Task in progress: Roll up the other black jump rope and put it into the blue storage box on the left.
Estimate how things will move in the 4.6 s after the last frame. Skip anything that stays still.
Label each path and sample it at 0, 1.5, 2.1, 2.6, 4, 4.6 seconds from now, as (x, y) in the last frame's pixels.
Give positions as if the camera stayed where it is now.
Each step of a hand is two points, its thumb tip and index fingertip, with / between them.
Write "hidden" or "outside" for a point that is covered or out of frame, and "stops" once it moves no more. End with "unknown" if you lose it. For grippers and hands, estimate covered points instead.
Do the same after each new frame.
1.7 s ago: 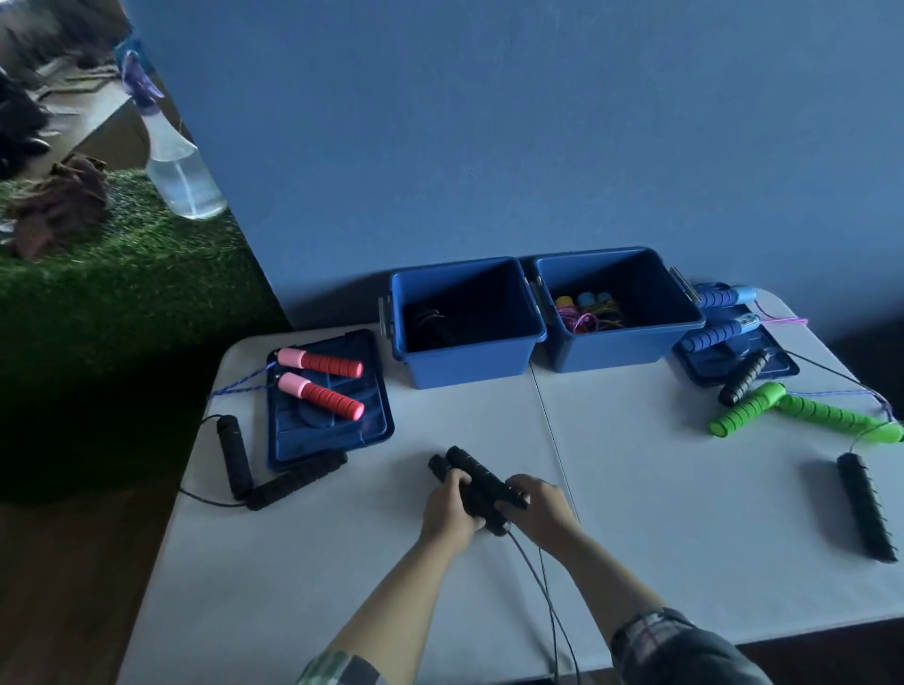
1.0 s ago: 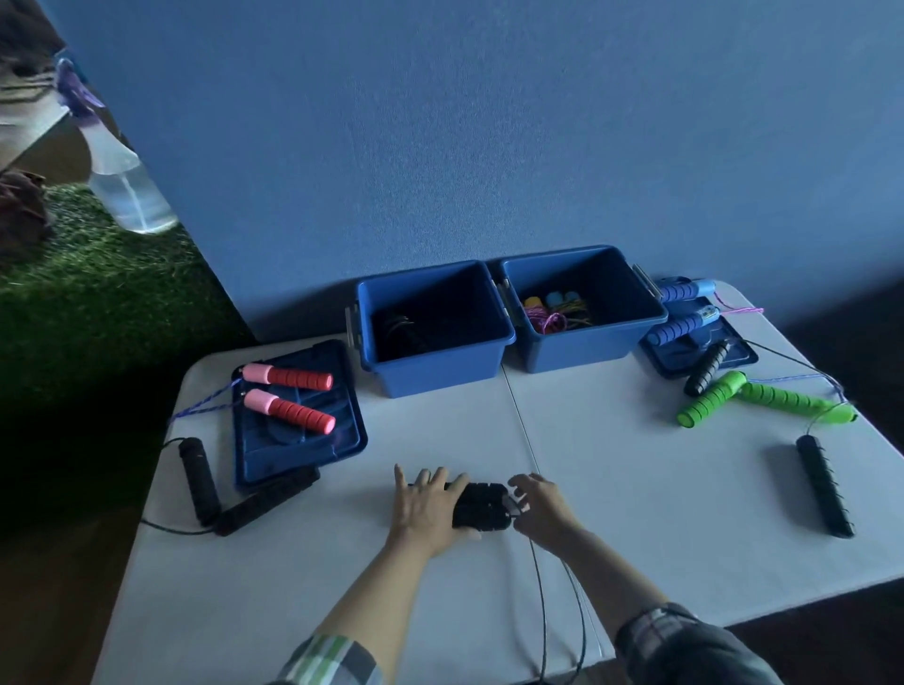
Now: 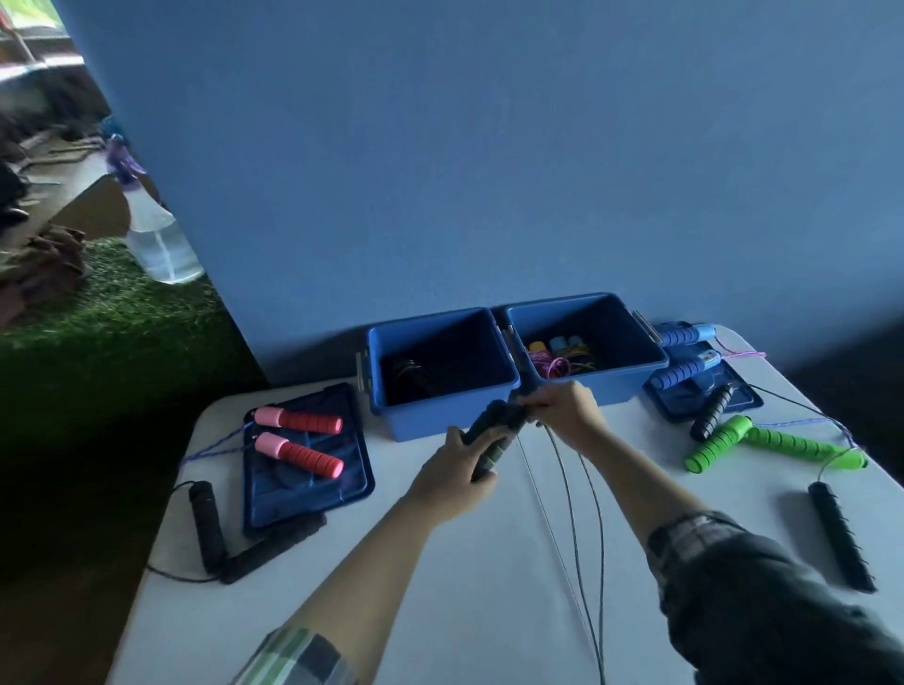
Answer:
black jump rope: (493, 432) (376, 356) (344, 320) (500, 466) (438, 375) (520, 470)
left hand: (491, 468)/(506, 427) (387, 347)/(392, 333) (358, 326)/(366, 308) (493, 487)/(497, 408) (440, 388)/(421, 371) (519, 494)/(515, 431)
right hand: (531, 415)/(520, 407) (466, 454)/(463, 459) (493, 425)/(490, 430) (527, 391)/(522, 397) (492, 425)/(490, 443) (528, 421)/(525, 433)

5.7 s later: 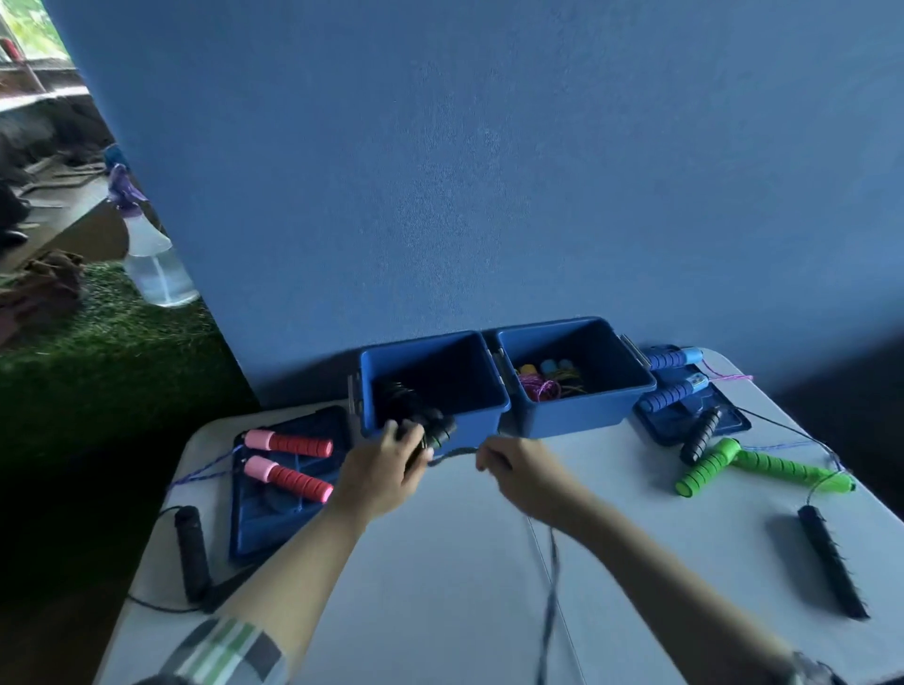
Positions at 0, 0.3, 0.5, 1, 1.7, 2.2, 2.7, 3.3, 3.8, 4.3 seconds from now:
black jump rope: (425, 434) (478, 489) (488, 478) (445, 387) (442, 473) (490, 521) (462, 432) (423, 391) (441, 479) (472, 535)
left hand: (427, 452)/(411, 440) (465, 511)/(462, 477) (487, 503)/(474, 472) (453, 404)/(432, 405) (429, 479)/(423, 470) (480, 514)/(471, 501) (464, 439)/(447, 410) (427, 400)/(405, 408) (424, 483)/(424, 467) (466, 540)/(463, 515)
right hand: (491, 456)/(480, 470) (508, 429)/(511, 443) (510, 432)/(502, 439) (471, 450)/(456, 451) (460, 476)/(461, 485) (504, 462)/(501, 478) (475, 481)/(467, 495) (460, 520)/(453, 508) (458, 488)/(451, 493) (479, 493)/(464, 487)

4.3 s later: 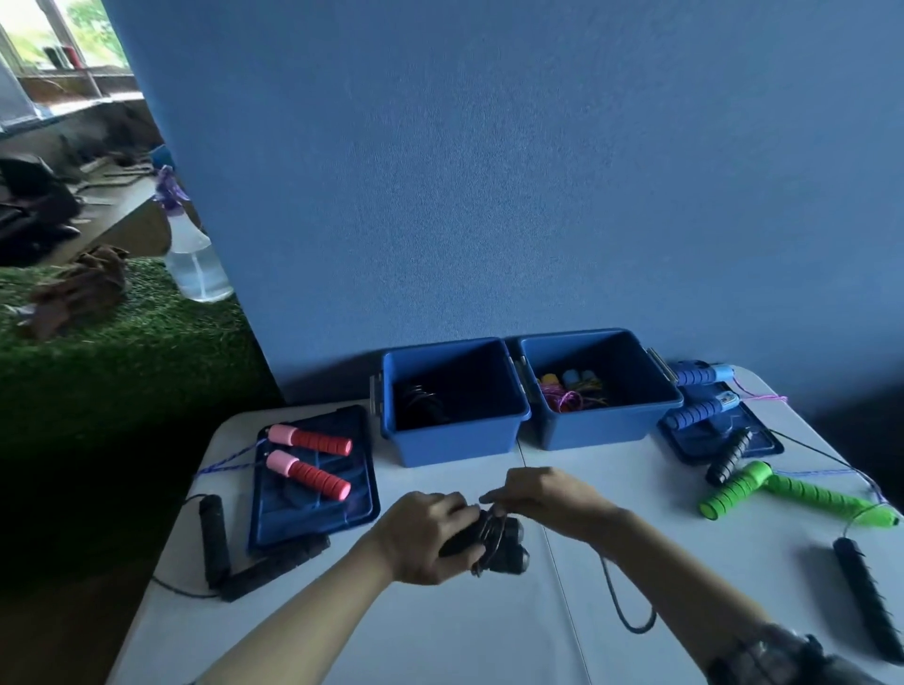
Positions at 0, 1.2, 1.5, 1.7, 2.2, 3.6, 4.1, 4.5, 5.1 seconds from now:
black jump rope: (487, 542) (448, 466) (457, 490) (469, 499) (486, 530) (504, 558) (479, 501) (477, 498) (479, 457)
left hand: (481, 547)/(479, 522) (446, 468)/(428, 443) (448, 492)/(432, 473) (462, 498)/(454, 475) (500, 532)/(487, 496) (492, 540)/(501, 508) (473, 496)/(465, 480) (480, 481)/(461, 460) (471, 447)/(445, 417)
right hand: (496, 501)/(480, 494) (466, 530)/(452, 498) (478, 525)/(474, 529) (485, 517)/(485, 518) (497, 496)/(489, 506) (514, 523)/(503, 520) (485, 494)/(490, 480) (462, 529)/(482, 473) (467, 471)/(477, 439)

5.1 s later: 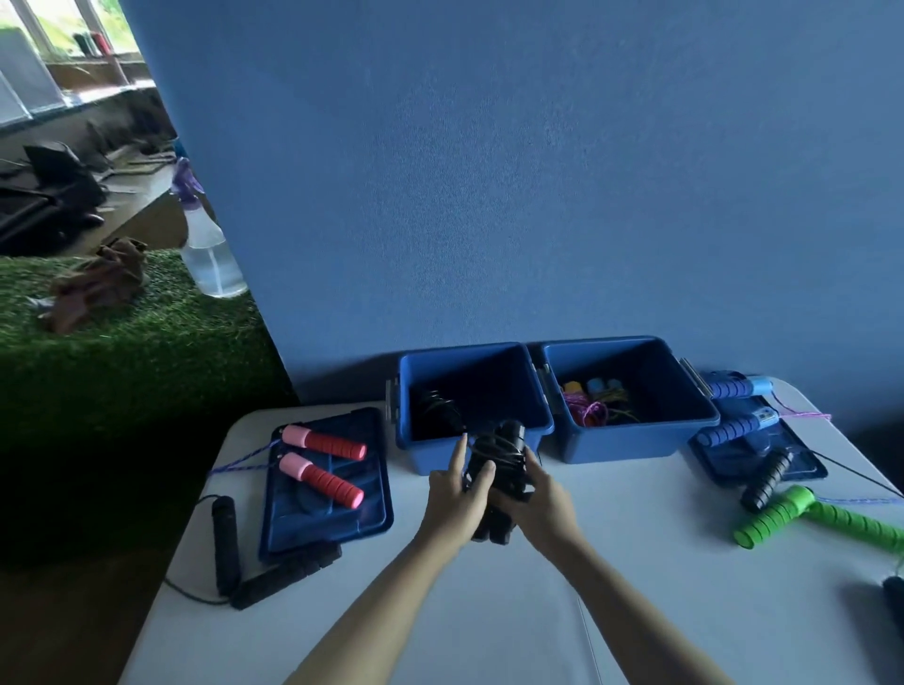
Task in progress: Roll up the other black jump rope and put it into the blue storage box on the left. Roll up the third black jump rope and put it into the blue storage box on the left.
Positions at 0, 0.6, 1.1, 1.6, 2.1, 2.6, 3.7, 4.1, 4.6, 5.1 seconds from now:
black jump rope: (499, 476) (484, 387) (474, 411) (470, 416) stops
black jump rope: (254, 580) (254, 580) (254, 580) (254, 580) (254, 580) (254, 580) (261, 601) (319, 617) (338, 611) (378, 592)
left hand: (490, 464)/(463, 430) (433, 417)/(411, 386) (429, 426)/(404, 400) (428, 431)/(405, 415) (418, 458)/(397, 421) (278, 527)/(274, 491) (256, 584)/(266, 566) (323, 593)/(317, 580) (329, 614)/(330, 586) (373, 601)/(365, 585)
right hand: (486, 491)/(497, 457) (486, 393)/(495, 374) (471, 423)/(484, 408) (472, 419)/(488, 415) (464, 423)/(473, 409) (353, 514)/(365, 487) (315, 607)/(291, 590) (371, 629)/(340, 611) (380, 611)/(389, 593) (389, 638)/(397, 592)

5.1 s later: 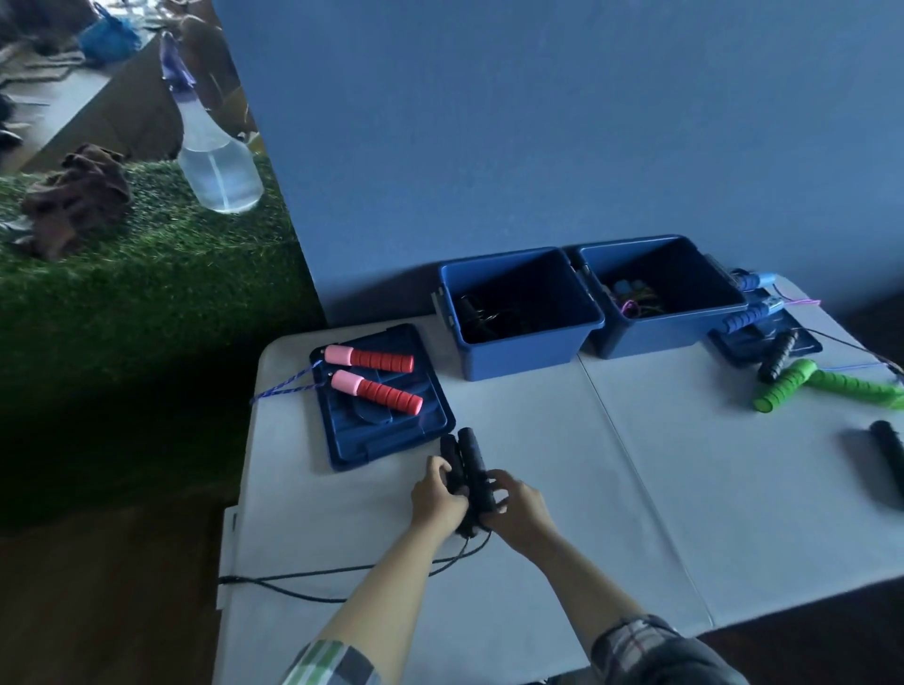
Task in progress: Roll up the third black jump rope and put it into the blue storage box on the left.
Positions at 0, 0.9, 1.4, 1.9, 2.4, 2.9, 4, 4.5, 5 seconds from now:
black jump rope: (468, 479) (499, 494) (505, 485) (542, 386) (559, 267) (524, 279) (513, 287) (585, 383) (526, 233)
left hand: (461, 488)/(452, 476) (482, 511)/(491, 453) (486, 505)/(505, 470) (536, 418)/(551, 385) (552, 291)/(574, 266) (511, 273)/(520, 247) (498, 315)/(517, 291) (565, 409)/(571, 337) (512, 245)/(485, 222)
right hand: (484, 515)/(480, 479) (543, 514)/(507, 463) (543, 492)/(542, 491) (571, 375)/(565, 366) (562, 293)/(548, 312) (525, 347)/(530, 396) (593, 326)/(590, 331) (581, 349)/(580, 345) (513, 356)/(500, 380)

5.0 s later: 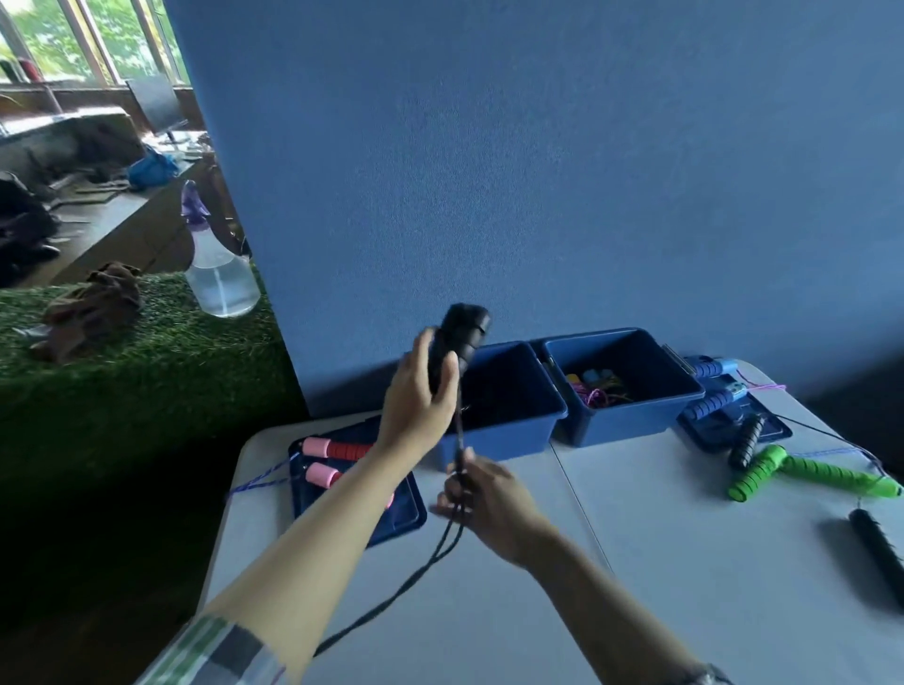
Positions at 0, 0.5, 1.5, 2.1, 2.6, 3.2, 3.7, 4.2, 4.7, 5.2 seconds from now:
black jump rope: (453, 346) (446, 407) (487, 403) (441, 392) (478, 497) (512, 484) (431, 403) (468, 513) (507, 524) (445, 417)
left hand: (452, 352)/(434, 330) (440, 425)/(433, 392) (478, 418)/(469, 391) (440, 400)/(424, 380) (464, 494)/(474, 460) (489, 481)/(502, 453) (422, 417)/(409, 400) (451, 520)/(453, 491) (479, 521)/(485, 492) (427, 430)/(421, 427)
right hand: (461, 451)/(448, 475) (499, 462)/(497, 477) (491, 444)/(470, 471) (429, 553)/(425, 571) (500, 468)/(496, 470) (512, 472)/(508, 474) (464, 529)/(462, 544) (492, 480)/(489, 486) (511, 501)/(503, 495) (486, 507)/(488, 521)

